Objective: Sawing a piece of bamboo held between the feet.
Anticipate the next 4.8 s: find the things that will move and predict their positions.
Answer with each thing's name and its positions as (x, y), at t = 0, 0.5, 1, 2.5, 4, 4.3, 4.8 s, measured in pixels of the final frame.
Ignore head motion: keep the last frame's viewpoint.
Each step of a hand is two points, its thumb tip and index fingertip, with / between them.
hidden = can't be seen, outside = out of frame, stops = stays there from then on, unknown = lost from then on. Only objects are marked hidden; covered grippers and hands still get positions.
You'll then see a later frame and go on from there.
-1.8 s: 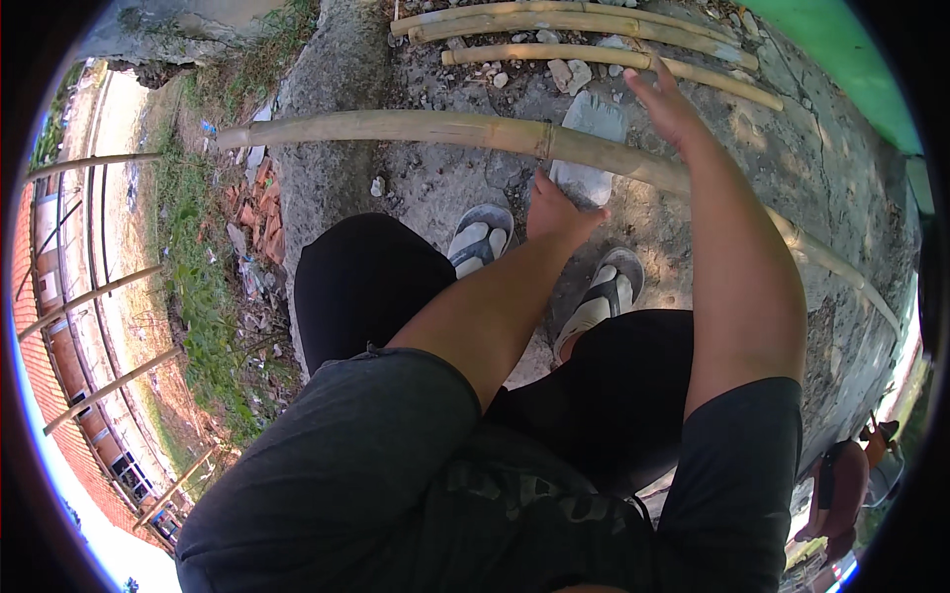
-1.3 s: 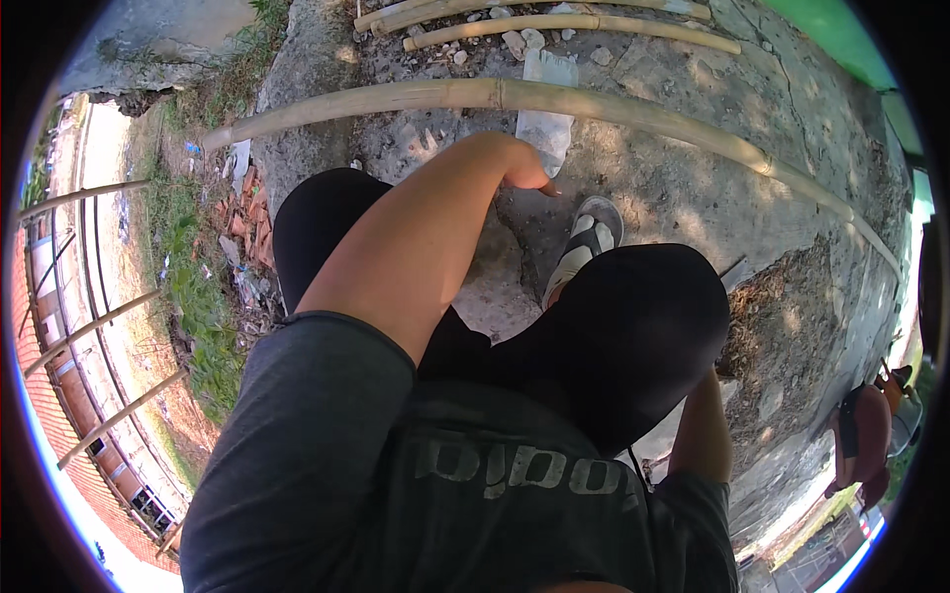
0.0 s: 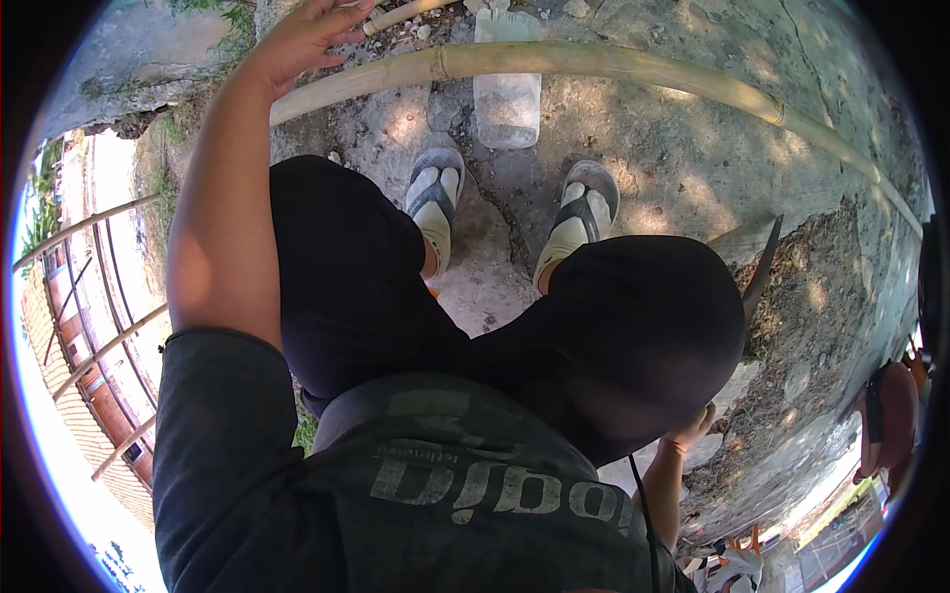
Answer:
hand saw with yellow handle: (750, 301) (773, 322) (796, 344) (704, 118) (682, 138) (673, 155) (681, 152)
left hand: (364, 5)/outside (362, 13)/(358, 9) (342, 36)/(338, 23) (501, 101)/(490, 26) (465, 80)/(432, 31) (460, 74)/(431, 36) (458, 73)/(433, 35)
right hand: (704, 397)/(697, 391) (770, 388)/(772, 385) (812, 394)/(803, 406) (761, 224)/(742, 242) (706, 219)/(688, 226) (694, 237)/(677, 248) (702, 240)/(683, 259)

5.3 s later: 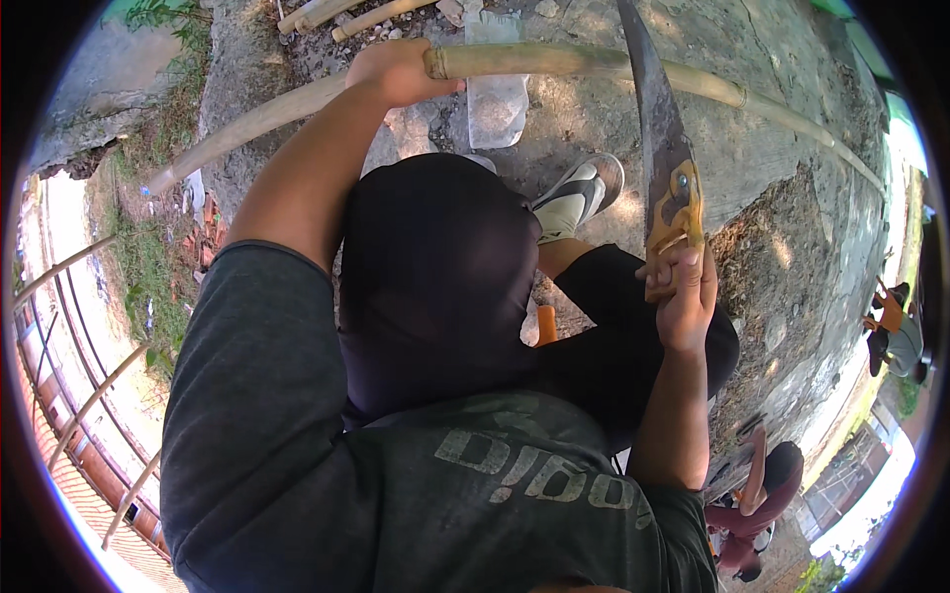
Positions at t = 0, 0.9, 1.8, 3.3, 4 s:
hand saw with yellow handle: (667, 151) (662, 122) (663, 107) (659, 135) (672, 186)
right hand: (688, 243)/(669, 256) (706, 197)/(675, 220) (708, 170)/(682, 197) (710, 224)/(680, 248) (718, 279)/(683, 301)

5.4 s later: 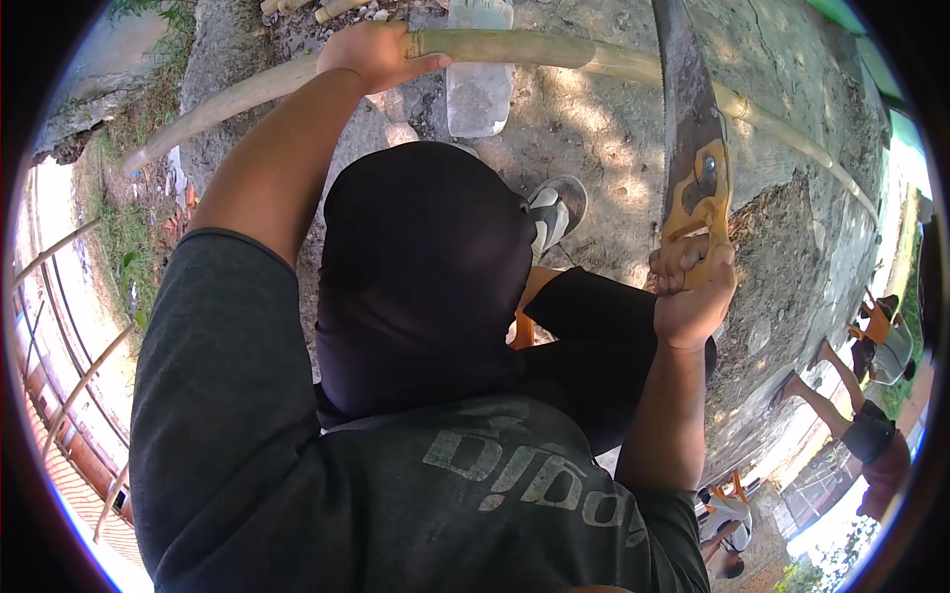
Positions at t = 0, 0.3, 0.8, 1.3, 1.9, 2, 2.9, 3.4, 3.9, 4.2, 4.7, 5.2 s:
hand saw with yellow handle: (693, 126) (653, 150) (657, 137) (638, 87) (648, 89) (648, 152) (655, 74) (661, 75) (655, 79) (653, 195) (656, 213) (643, 180)
right hand: (729, 242)/(689, 258) (701, 260)/(659, 278) (712, 243)/(666, 263) (675, 159)/(645, 191) (695, 162)/(666, 191) (696, 257)/(656, 281) (698, 150)/(669, 178) (708, 143)/(683, 173) (691, 143)/(665, 172) (694, 301)/(655, 324) (698, 321)/(657, 341) (689, 290)/(643, 304)

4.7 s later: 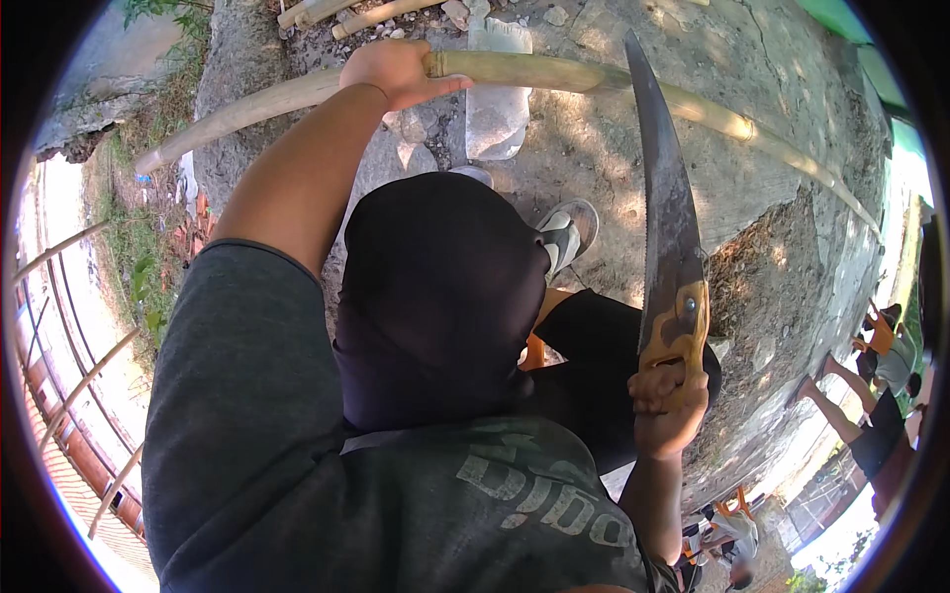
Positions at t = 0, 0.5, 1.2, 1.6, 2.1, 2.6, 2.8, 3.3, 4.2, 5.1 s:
hand saw with yellow handle: (672, 234) (661, 203) (679, 143) (668, 231) (660, 199) (659, 143) (663, 216) (665, 221) (669, 112) (668, 131)
long bamboo pole: (579, 76) (577, 72) (594, 75) (578, 72) (577, 71) (579, 72) (586, 75) (588, 76) (598, 77) (590, 72)
left hand: (461, 81)/(411, 65) (460, 79)/(413, 64) (476, 79)/(428, 61) (464, 76)/(417, 62) (459, 80)/(413, 67) (465, 74)/(417, 57) (466, 78)/(416, 61) (467, 79)/(418, 67) (481, 80)/(429, 62) (472, 77)/(425, 58)
right hand: (711, 337)/(671, 356) (702, 308)/(659, 321) (709, 237)/(684, 263) (701, 370)/(654, 342) (698, 313)/(657, 334) (700, 230)/(667, 256) (694, 335)/(657, 349) (690, 346)/(646, 352) (703, 181)/(679, 212) (704, 213)/(677, 239)

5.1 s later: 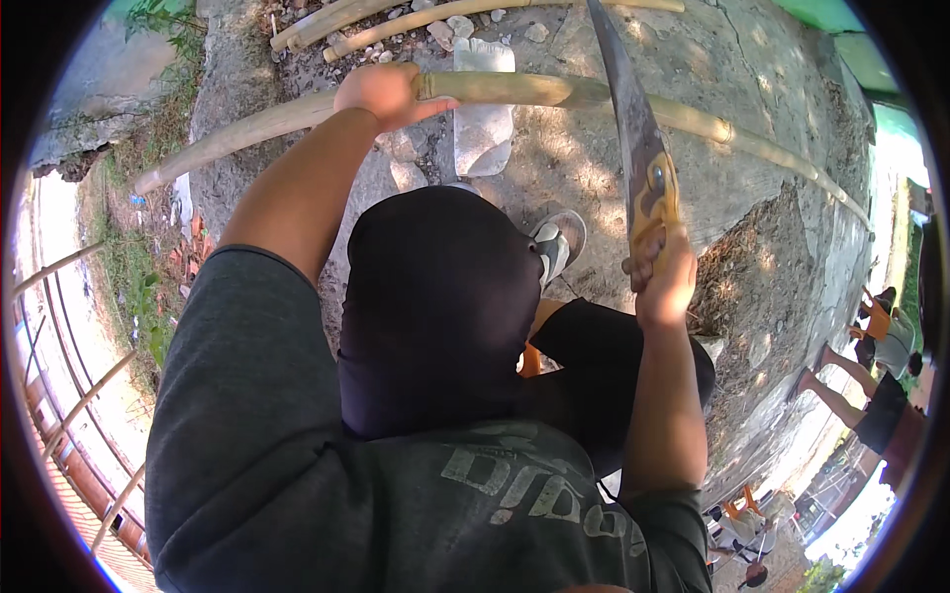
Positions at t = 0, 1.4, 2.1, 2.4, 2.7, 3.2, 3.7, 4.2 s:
hand saw with yellow handle: (643, 144) (631, 210) (633, 103) (630, 208) (640, 100) (638, 90) (638, 89) (639, 109)
left hand: (455, 102)/(411, 85) (449, 92)/(400, 92) (464, 84)/(416, 79) (448, 81)/(401, 81) (459, 71)/(410, 76) (463, 76)/(413, 85) (462, 65)/(418, 73) (464, 66)/(422, 80)
right hand: (682, 219)/(656, 246) (657, 314)/(626, 331) (656, 166)/(636, 196) (662, 327)/(625, 336) (680, 163)/(652, 189) (670, 143)/(644, 172) (677, 140)/(653, 169) (672, 170)/(647, 197)

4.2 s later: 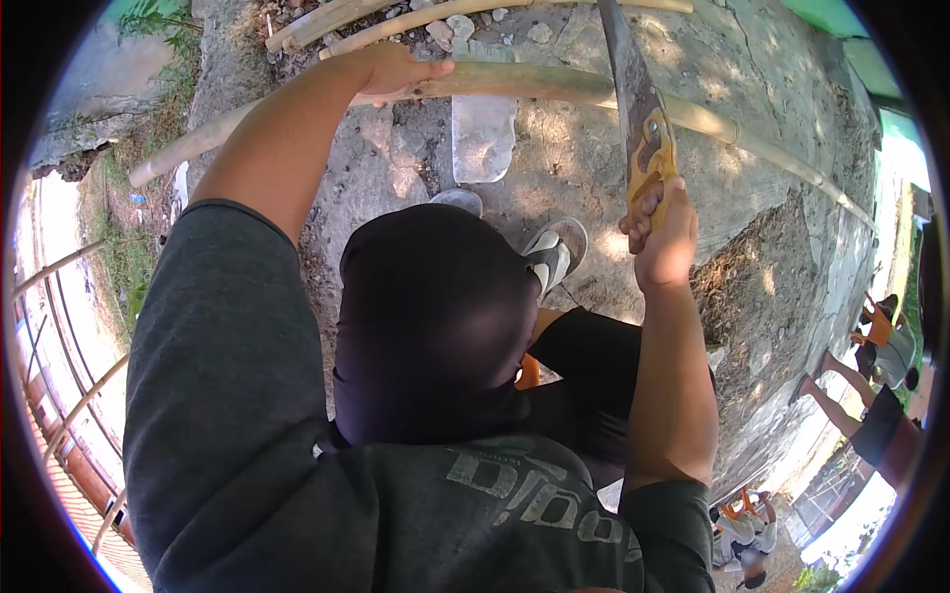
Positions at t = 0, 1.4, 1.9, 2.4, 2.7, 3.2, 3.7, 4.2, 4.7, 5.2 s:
hand saw with yellow handle: (643, 108) (640, 111) (633, 137) (638, 144) (638, 155) (637, 142) (633, 121) (638, 114) (640, 90) (636, 94)
long bamboo pole: (567, 85) (553, 94) (549, 89) (552, 89) (548, 92) (548, 93) (551, 93) (554, 92) (563, 92) (564, 94)
left hand: (455, 61)/(411, 75) (365, 115)/(380, 85) (385, 108)/(390, 79) (387, 108)/(393, 80) (383, 110)/(391, 81) (382, 108)/(389, 86) (385, 107)/(392, 81) (388, 111)/(395, 85) (396, 105)/(404, 81) (394, 102)/(406, 76)
right hand: (676, 174)/(649, 202) (674, 180)/(649, 209) (666, 215)/(642, 240) (677, 228)/(645, 254) (683, 241)/(652, 267) (681, 223)/(655, 251) (669, 188)/(645, 218) (679, 181)/(649, 215) (676, 157)/(655, 190) (673, 151)/(647, 182)

